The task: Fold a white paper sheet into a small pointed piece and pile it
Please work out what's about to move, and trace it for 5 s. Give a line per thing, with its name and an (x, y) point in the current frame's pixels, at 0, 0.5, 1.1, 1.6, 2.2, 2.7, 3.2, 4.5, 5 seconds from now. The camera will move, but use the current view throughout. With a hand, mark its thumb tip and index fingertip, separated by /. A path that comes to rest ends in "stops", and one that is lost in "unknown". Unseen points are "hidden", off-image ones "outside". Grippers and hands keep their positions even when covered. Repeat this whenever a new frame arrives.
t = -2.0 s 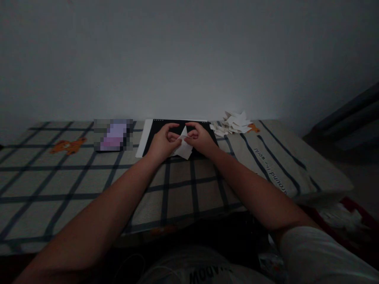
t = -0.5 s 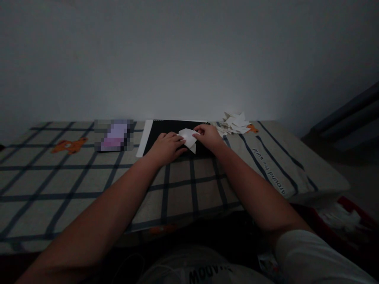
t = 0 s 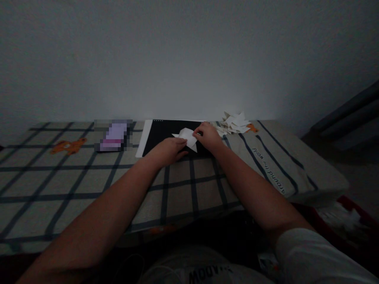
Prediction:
left hand: (187, 153)/(189, 146) (187, 152)/(187, 146) (189, 160)/(190, 146) (188, 160)/(188, 148) (185, 157)/(185, 140) (186, 158)/(187, 143) (187, 158)/(188, 142) (188, 159)/(189, 145) (190, 159)/(189, 145)
right hand: (195, 133)/(193, 135) (194, 137)/(193, 140) (193, 139)/(193, 140) (195, 143)/(193, 145) (197, 146)/(193, 147) (196, 146)/(193, 148) (197, 147)/(194, 149) (186, 145)/(193, 147) (192, 133)/(193, 137)

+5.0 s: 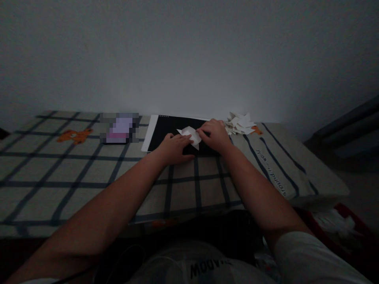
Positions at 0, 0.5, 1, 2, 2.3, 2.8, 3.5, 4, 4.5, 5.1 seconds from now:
left hand: (193, 156)/(194, 142) (192, 158)/(193, 142) (191, 157)/(193, 141) (185, 147)/(186, 139) (188, 148)/(190, 134) (187, 147)/(187, 135) (187, 147)/(189, 135) (190, 142)/(187, 132) stops
right hand: (198, 131)/(198, 135) (197, 134)/(190, 132) (192, 137)/(186, 131) (190, 142)/(185, 134) (190, 141)/(185, 134) (192, 141)/(189, 136) (191, 141)/(187, 136) stops

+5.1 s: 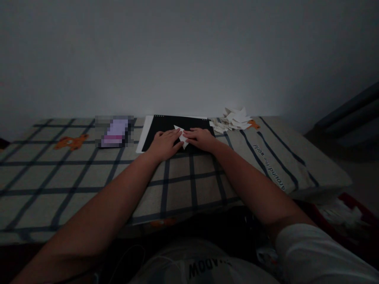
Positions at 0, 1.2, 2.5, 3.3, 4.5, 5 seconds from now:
folded white paper: (182, 136) (183, 137) (183, 135) (180, 124) (179, 133) (180, 135)
left hand: (183, 142)/(183, 132) (184, 145)/(183, 132) (184, 146)/(184, 130) (176, 125)/(180, 120) (179, 135)/(175, 125) (178, 137)/(174, 123)
right hand: (187, 141)/(180, 135) (188, 142)/(181, 136) (185, 137)/(186, 137) (183, 130)/(185, 130) (187, 130)/(192, 134) (196, 127)/(190, 118)

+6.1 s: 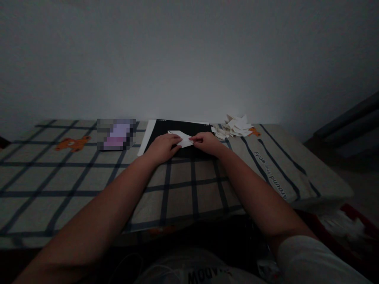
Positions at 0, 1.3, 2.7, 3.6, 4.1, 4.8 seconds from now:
right hand: (194, 144)/(188, 142) (196, 144)/(197, 145) (192, 146)/(193, 148) (191, 144)/(187, 140) (193, 146)/(185, 144) (190, 147)/(188, 150)

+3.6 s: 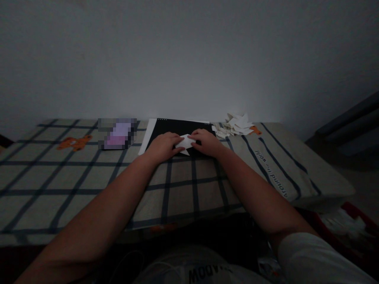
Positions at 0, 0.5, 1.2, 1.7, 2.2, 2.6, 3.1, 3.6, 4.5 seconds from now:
left hand: (184, 148)/(184, 141) (181, 145)/(180, 142) (183, 147)/(182, 144) (182, 147)/(183, 143) (182, 147)/(185, 145) (182, 147)/(182, 145) (182, 146)/(182, 146) (182, 148)/(183, 144) (185, 161)/(187, 145)
right hand: (192, 143)/(187, 139) (193, 144)/(185, 143) (190, 146)/(189, 148) (192, 141)/(196, 144) (192, 143)/(189, 141) (189, 148)/(185, 147) (193, 148)/(195, 147) (195, 149)/(195, 147) (193, 143)/(193, 133)

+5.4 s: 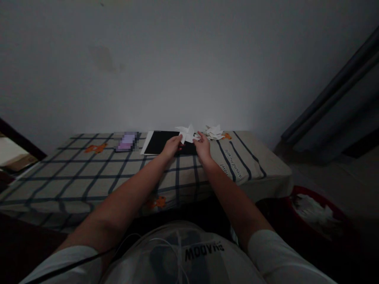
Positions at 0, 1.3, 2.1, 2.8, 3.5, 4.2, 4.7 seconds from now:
folded white paper: (188, 134) hidden (213, 129) stops
left hand: (181, 134)/(184, 139) (192, 146)/(186, 142) (161, 148)/(150, 143) (156, 149)/(152, 145) (135, 150)/(126, 147) stops

